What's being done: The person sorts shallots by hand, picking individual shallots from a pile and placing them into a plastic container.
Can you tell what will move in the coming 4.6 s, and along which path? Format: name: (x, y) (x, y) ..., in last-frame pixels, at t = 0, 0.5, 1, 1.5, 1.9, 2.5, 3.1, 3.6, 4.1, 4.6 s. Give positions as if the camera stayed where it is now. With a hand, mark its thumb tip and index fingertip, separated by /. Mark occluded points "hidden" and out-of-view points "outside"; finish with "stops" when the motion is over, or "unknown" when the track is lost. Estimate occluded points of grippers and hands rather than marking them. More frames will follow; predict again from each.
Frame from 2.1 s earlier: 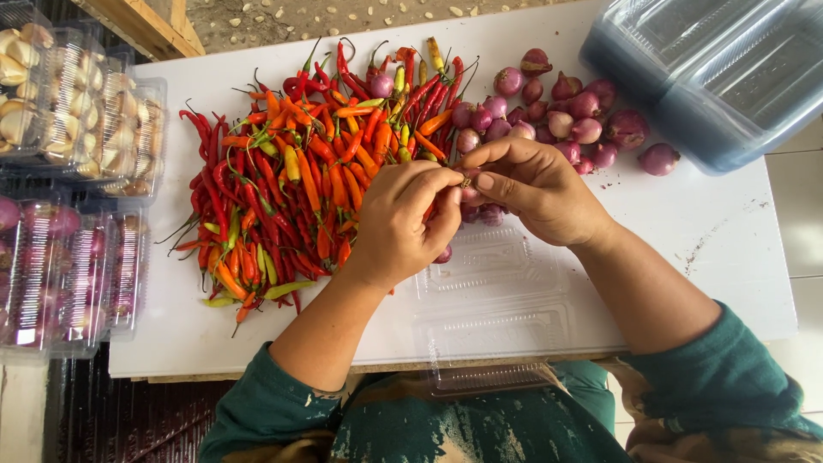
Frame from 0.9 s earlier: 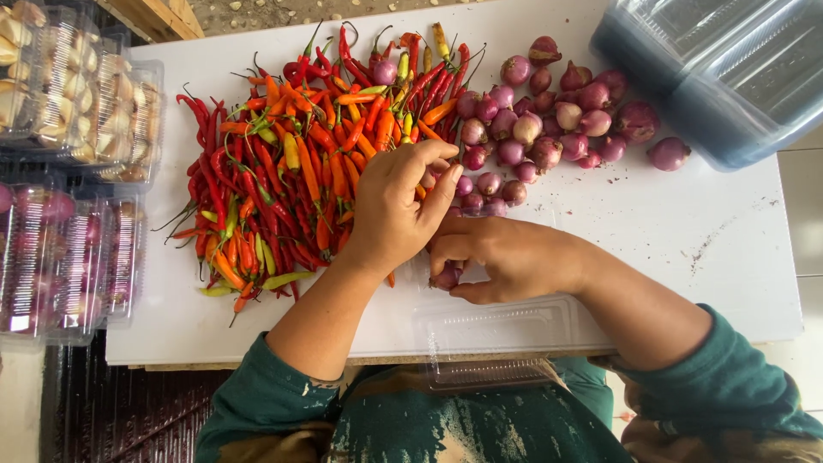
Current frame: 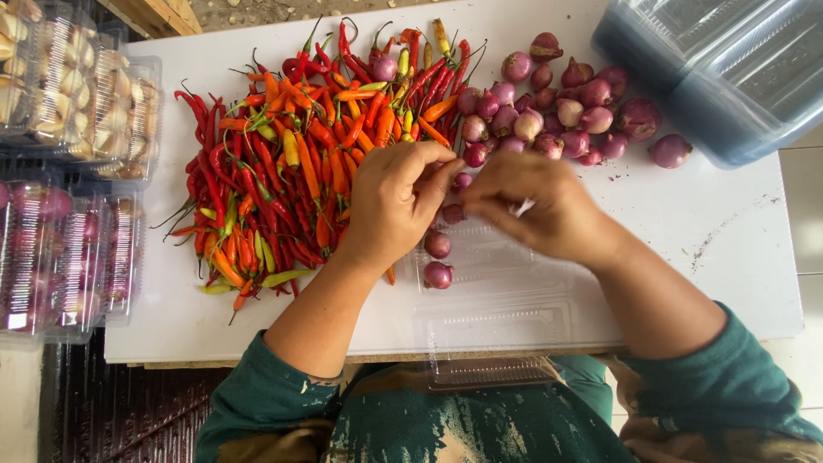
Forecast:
large reddish shallot: hidden hidden hidden (477, 174) (487, 157) (447, 161) (451, 165) (454, 167) (453, 165) (468, 170)
left hand: (457, 160)/(454, 157) (442, 172)/(431, 155) (433, 195)/(440, 159) (475, 186)/(480, 159) (465, 170)/(468, 147) (465, 179)/(443, 137) (467, 183)/(444, 145) (472, 186)/(449, 148) (475, 182)/(450, 144) (483, 184)/(467, 155)
right hand: (463, 210)/(457, 199) (510, 138)/(500, 127) (490, 157)/(486, 143) (465, 202)/(466, 145) (476, 191)/(483, 132) (463, 245)/(480, 210) (452, 295)/(440, 266) (449, 291)/(428, 278) (488, 181)/(473, 189) (492, 168)/(476, 141)

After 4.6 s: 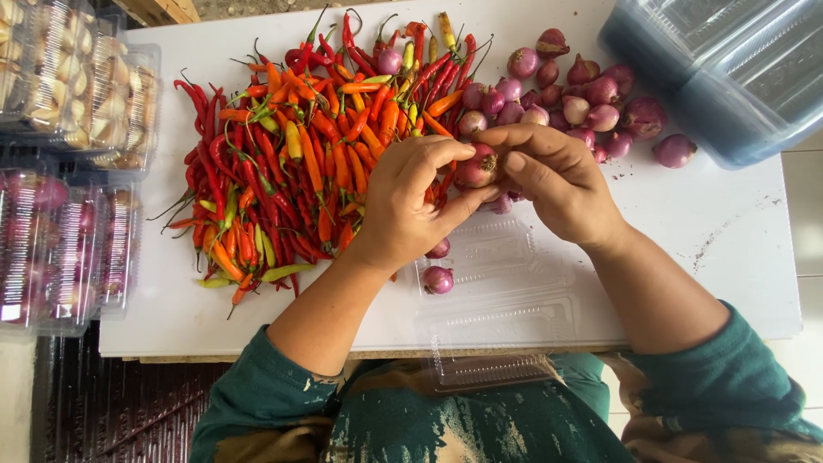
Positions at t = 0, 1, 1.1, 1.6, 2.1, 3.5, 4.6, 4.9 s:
large reddish shallot: (476, 166) (465, 243) (461, 243) (461, 243) (460, 254) (466, 276) (460, 266) (460, 266)
left hand: (490, 180)/(475, 150) (450, 149)/(443, 139) (449, 150)/(442, 139) (421, 127)/(417, 119) (370, 97)/(370, 92) (393, 108)/(393, 109) (394, 53)/(394, 55) (414, 72)/(402, 70)
right hand: (499, 164)/(484, 137) (462, 258)/(472, 240) (460, 261)/(462, 240) (464, 271)/(448, 237) (472, 245)/(460, 222) (476, 291)/(453, 278) (471, 214)/(463, 204) (474, 210)/(467, 201)

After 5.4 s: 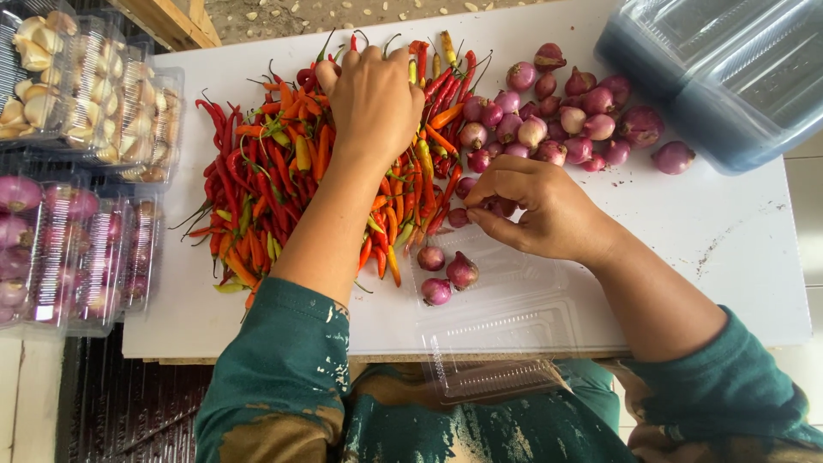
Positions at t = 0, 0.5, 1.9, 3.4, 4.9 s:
round light purple shallot: hidden (462, 168) (473, 242) hidden (451, 246)
left hand: (416, 88)/(401, 66) (470, 176)/(463, 151) (466, 288)/(459, 291) (471, 270)/(458, 259) (200, 96)/(277, 99)
right hand: (474, 214)/(468, 205) (493, 199)/(478, 161) (476, 264)/(455, 236) (467, 271)/(449, 235) (456, 226)/(448, 211)

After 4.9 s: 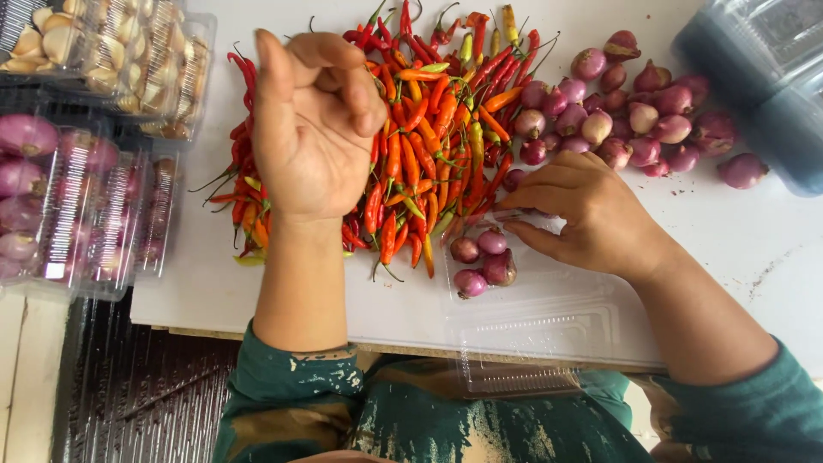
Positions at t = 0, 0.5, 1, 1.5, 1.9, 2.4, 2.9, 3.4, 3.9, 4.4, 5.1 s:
dry-skinned reddish shallot: (615, 152) (615, 152) (615, 152) (615, 152) (615, 152) (613, 155) (612, 158) (591, 163) (541, 165) stops
left hand: (267, 44)/(354, 58) (520, 154)/(512, 152) (528, 195)/(508, 196) (512, 211)/(494, 210) (499, 247)/(492, 234) (517, 243)/(492, 237) (513, 240)/(488, 237) (548, 228)/(527, 199) (541, 189)/(545, 151) (542, 182)/(545, 142) (530, 178)/(548, 157)
right hand: (507, 221)/(501, 205) (514, 211)/(512, 200) (580, 136)/(594, 116) (543, 221)/(539, 207) (536, 255)/(527, 242) (595, 171)/(588, 157) (616, 171)/(600, 138) (592, 193)/(601, 146) (561, 193)/(564, 148) (563, 180)/(567, 156) (556, 186)/(564, 153)

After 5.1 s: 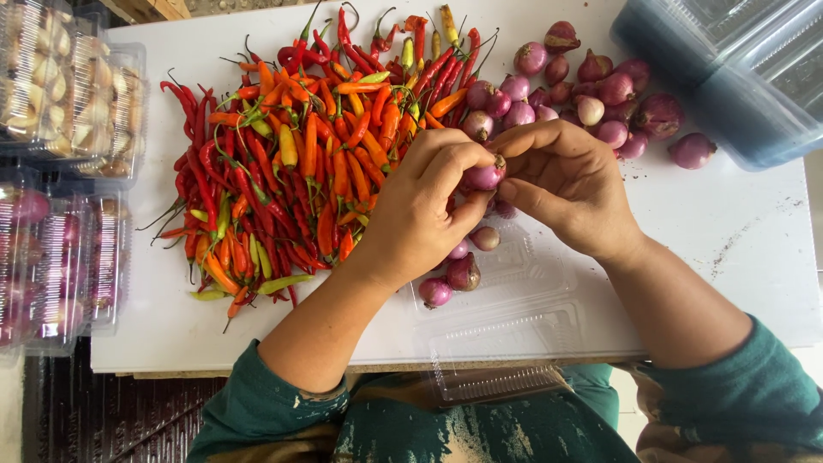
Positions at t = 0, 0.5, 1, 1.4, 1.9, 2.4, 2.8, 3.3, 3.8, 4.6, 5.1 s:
dry-skinned reddish shallot: (484, 174) (475, 167) (478, 174) (482, 182) (475, 178) (471, 163) (480, 162) (487, 156) (496, 168) (483, 164) (484, 172)
left hand: (477, 185)/(489, 164) (472, 183)/(475, 156) (479, 189)/(481, 162) (485, 200)/(488, 166) (480, 200)/(481, 159) (478, 181)/(475, 150) (469, 178)/(483, 133) (479, 173)/(487, 124) (485, 189)/(503, 143) (486, 183)/(491, 141) (489, 190)/(489, 154)
right hand: (503, 190)/(507, 157) (499, 189)/(511, 173) (501, 187)/(508, 188) (510, 187)/(520, 189) (501, 202)/(508, 166) (538, 133)/(531, 142) (514, 170)/(516, 139) (507, 177)/(505, 140) (506, 178)/(510, 155) (516, 167)/(514, 154) (516, 170)/(518, 168)

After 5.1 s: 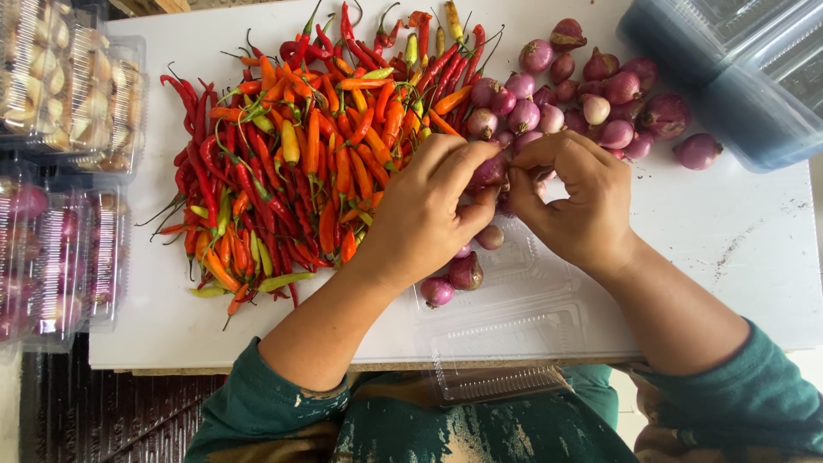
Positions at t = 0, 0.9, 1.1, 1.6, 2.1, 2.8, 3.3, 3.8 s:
dry-skinned reddish shallot: (489, 170) (510, 201) (515, 272) (498, 273) (512, 256) (503, 272) stops
small purple shallot: hidden hidden (575, 167) (575, 167) (576, 165) (515, 242) stops
left hand: (493, 188)/(494, 151) (497, 239)/(494, 198) (471, 261)/(469, 248) (484, 281)/(467, 264) (504, 276)/(507, 251) (500, 276)/(504, 274) (508, 270)/(503, 255) (510, 269)/(503, 249)
right hand: (520, 168)/(522, 166) (503, 233)/(500, 196) (516, 307)/(497, 266) (500, 293)/(506, 274) (577, 171)/(568, 147) (527, 249)/(510, 240) (528, 222)/(522, 218) (551, 147)/(534, 141)

